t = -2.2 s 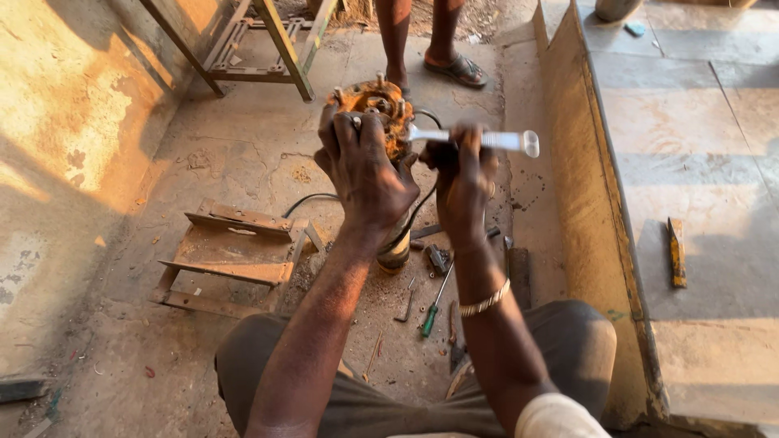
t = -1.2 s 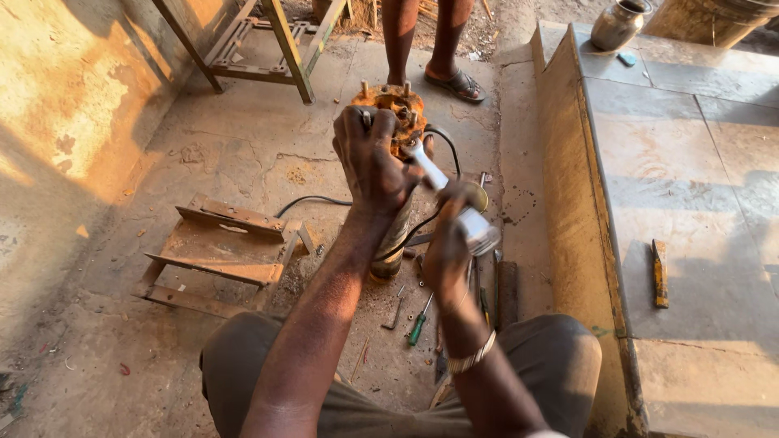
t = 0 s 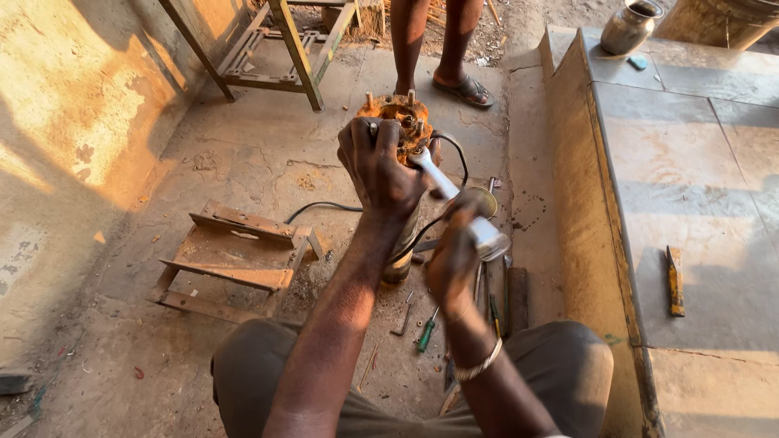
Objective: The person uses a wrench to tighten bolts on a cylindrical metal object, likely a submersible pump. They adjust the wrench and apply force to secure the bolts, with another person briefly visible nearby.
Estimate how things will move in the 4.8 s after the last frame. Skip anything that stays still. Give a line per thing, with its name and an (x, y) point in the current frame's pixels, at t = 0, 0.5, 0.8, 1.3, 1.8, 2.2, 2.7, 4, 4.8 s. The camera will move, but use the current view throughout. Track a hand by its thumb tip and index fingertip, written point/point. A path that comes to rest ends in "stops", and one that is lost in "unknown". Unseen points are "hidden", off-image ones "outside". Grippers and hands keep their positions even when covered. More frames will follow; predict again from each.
rusty cylindrical submersible pump: (396, 189) (393, 201) (408, 190) (410, 254) (396, 260) (396, 256) (396, 260) (384, 215) (382, 211)
silver combination wrench: (456, 198) (525, 219) (499, 237) (472, 295) (483, 316) (442, 258) (451, 265) (484, 171) (456, 160)
left hand: (437, 144)/(402, 130) (398, 141)/(382, 115) (411, 138)/(403, 132) (338, 242)/(384, 189) (349, 243)/(356, 201) (376, 259)/(354, 217) (379, 246)/(355, 220) (369, 147)/(358, 139) (406, 145)/(368, 124)
right hand: (478, 197)/(454, 207) (531, 208)/(503, 217) (459, 213)/(474, 178) (423, 273)/(450, 234) (423, 289)/(447, 259) (413, 293)/(436, 267) (406, 286)/(428, 264) (532, 146)/(502, 163) (521, 134)/(495, 148)

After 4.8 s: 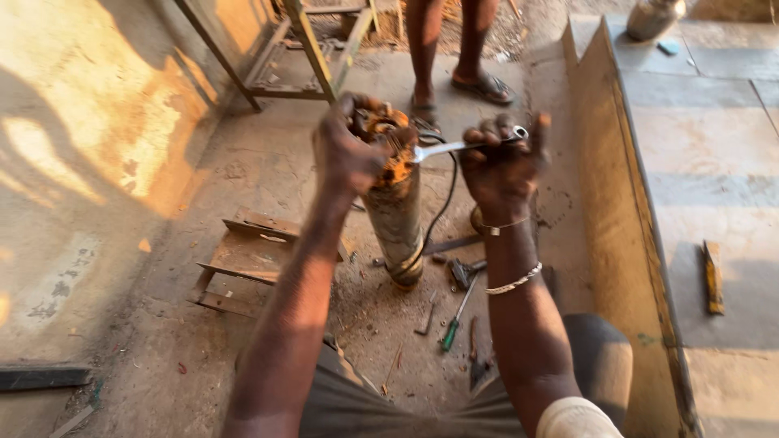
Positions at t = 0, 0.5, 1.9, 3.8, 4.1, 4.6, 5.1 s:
rusty cylindrical submersible pump: (393, 201) (401, 190) (401, 202) (412, 196) (418, 196) stops
silver combination wrench: (469, 145) (468, 168) (475, 177) (444, 212) (520, 178) (465, 200) (502, 166)
left hand: (414, 131)/(376, 113) (425, 120)/(369, 118) (423, 119)/(367, 120) (450, 113)/(411, 123) (463, 133)/(421, 129) (454, 120)/(418, 129) (452, 123)/(417, 133)
right hand: (538, 113)/(508, 130) (551, 174)/(515, 207) (567, 196)/(521, 212) (451, 261)/(440, 261) (634, 197)/(580, 225) (520, 240)/(490, 257) (601, 160)/(563, 193)

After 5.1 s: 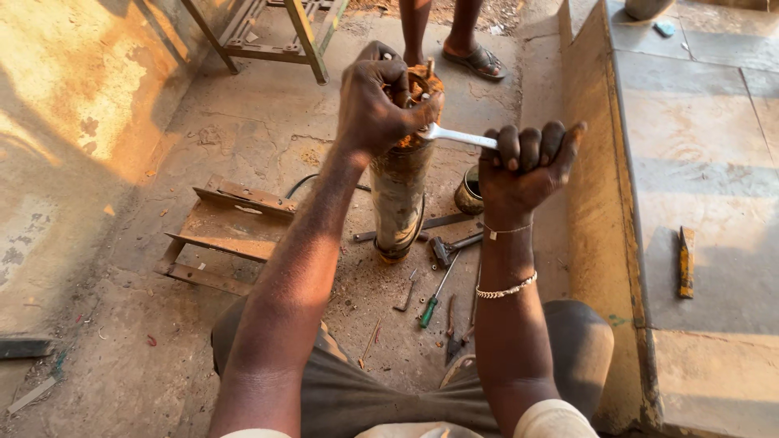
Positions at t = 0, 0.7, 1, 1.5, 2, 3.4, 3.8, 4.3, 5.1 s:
silver combination wrench: (487, 142) (498, 141) (473, 172) (503, 138) (449, 176) (487, 138) (480, 177) (492, 143) (488, 136)
right hand: (589, 140)/(548, 173) (599, 126)/(563, 166) (539, 198)/(504, 225) (614, 126)/(573, 170) (497, 197)/(461, 217) (584, 121)/(548, 164) (568, 229)/(514, 244) (586, 125)/(549, 167) (586, 108)/(554, 154)

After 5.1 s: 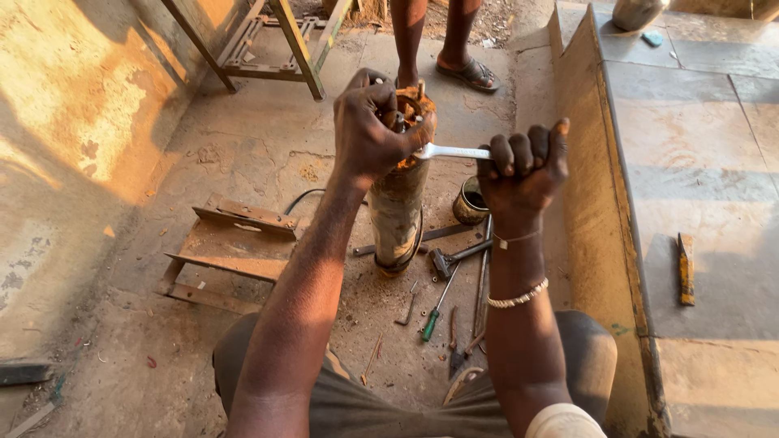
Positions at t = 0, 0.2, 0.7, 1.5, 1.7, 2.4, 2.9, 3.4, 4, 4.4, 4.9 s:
silver combination wrench: (480, 153) (477, 168) (482, 178) (461, 183) (441, 197) (481, 153) (459, 200) (486, 154) (477, 156) (434, 189) (499, 205)
left hand: (426, 112)/(390, 121) (425, 111)/(390, 117) (432, 115)/(391, 119) (426, 108)/(387, 109) (429, 107)/(389, 105) (425, 106)/(389, 100) (427, 107)/(389, 94) (430, 109)/(390, 100) (424, 101)/(387, 90) (427, 99)/(383, 84) (452, 96)/(406, 106)
right hand: (573, 126)/(545, 170) (576, 170)/(533, 213) (589, 192)/(539, 225) (560, 204)/(511, 229) (514, 260)/(464, 266) (584, 134)/(547, 172) (541, 253)/(489, 266) (584, 129)/(551, 171) (574, 148)/(537, 185) (492, 258)/(447, 259) (619, 226)/(567, 242)

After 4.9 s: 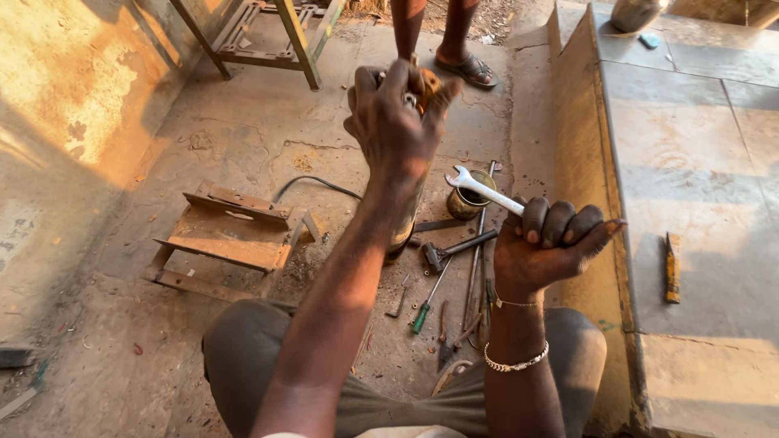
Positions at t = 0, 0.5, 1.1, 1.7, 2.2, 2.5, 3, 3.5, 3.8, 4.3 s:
silver combination wrench: (505, 202) (502, 201) (512, 183) (503, 142) (498, 161) (495, 160) (531, 140) (485, 166) (496, 211) (515, 217)
left hand: (463, 89)/(416, 98) (465, 140)/(458, 61) (483, 139)/(450, 75) (468, 115)/(438, 102) (459, 109)/(434, 99) (468, 110)/(430, 103) (468, 114)/(432, 103) (463, 103)/(428, 92) (462, 115)/(428, 94) (436, 241)/(430, 214)
right hand: (626, 228)/(571, 242) (612, 201)/(568, 221) (621, 194)/(571, 211) (603, 120)/(565, 155) (600, 156)/(557, 177) (561, 160)/(538, 166) (536, 164)/(513, 171) (472, 165)/(482, 178) (490, 217)/(492, 214) (518, 226)/(520, 216)

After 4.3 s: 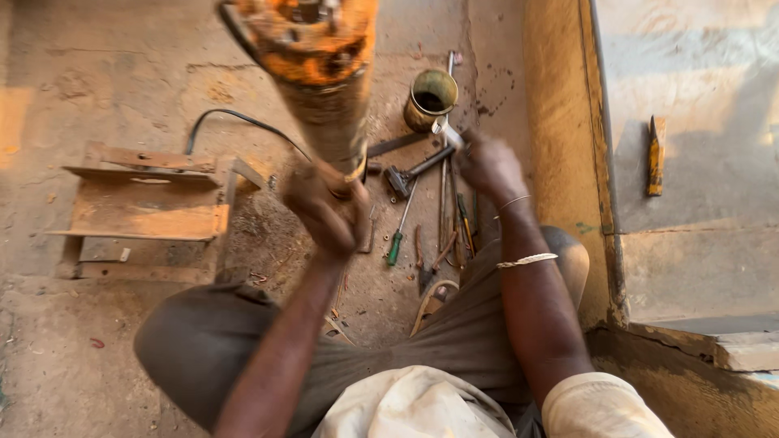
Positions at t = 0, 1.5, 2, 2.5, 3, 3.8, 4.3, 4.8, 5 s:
silver combination wrench: (458, 142) (524, 108) (580, 118) (508, 109) (496, 146) (481, 149) (476, 153) (472, 151) (455, 163)
long flat screwdriver with yellowish handle: (456, 219) (472, 205) (453, 241) (176, 186) (101, 224) (178, 200) (193, 170) (198, 148) (212, 163)
left hand: (373, 190)/(360, 162) (465, 231)/(445, 213) (423, 279)/(423, 260) (181, 288)/(177, 223) (121, 266)/(147, 201) (207, 296)/(200, 212) (174, 215)/(195, 144) (185, 193)/(201, 132) (202, 202)/(221, 147)
right hand: (463, 152)/(463, 140) (521, 112)/(517, 113) (564, 125)/(566, 115) (503, 117)/(502, 95) (492, 152)/(489, 131) (480, 153)/(476, 135) (475, 156)/(470, 139) (472, 154)/(468, 133) (458, 168)/(449, 134)

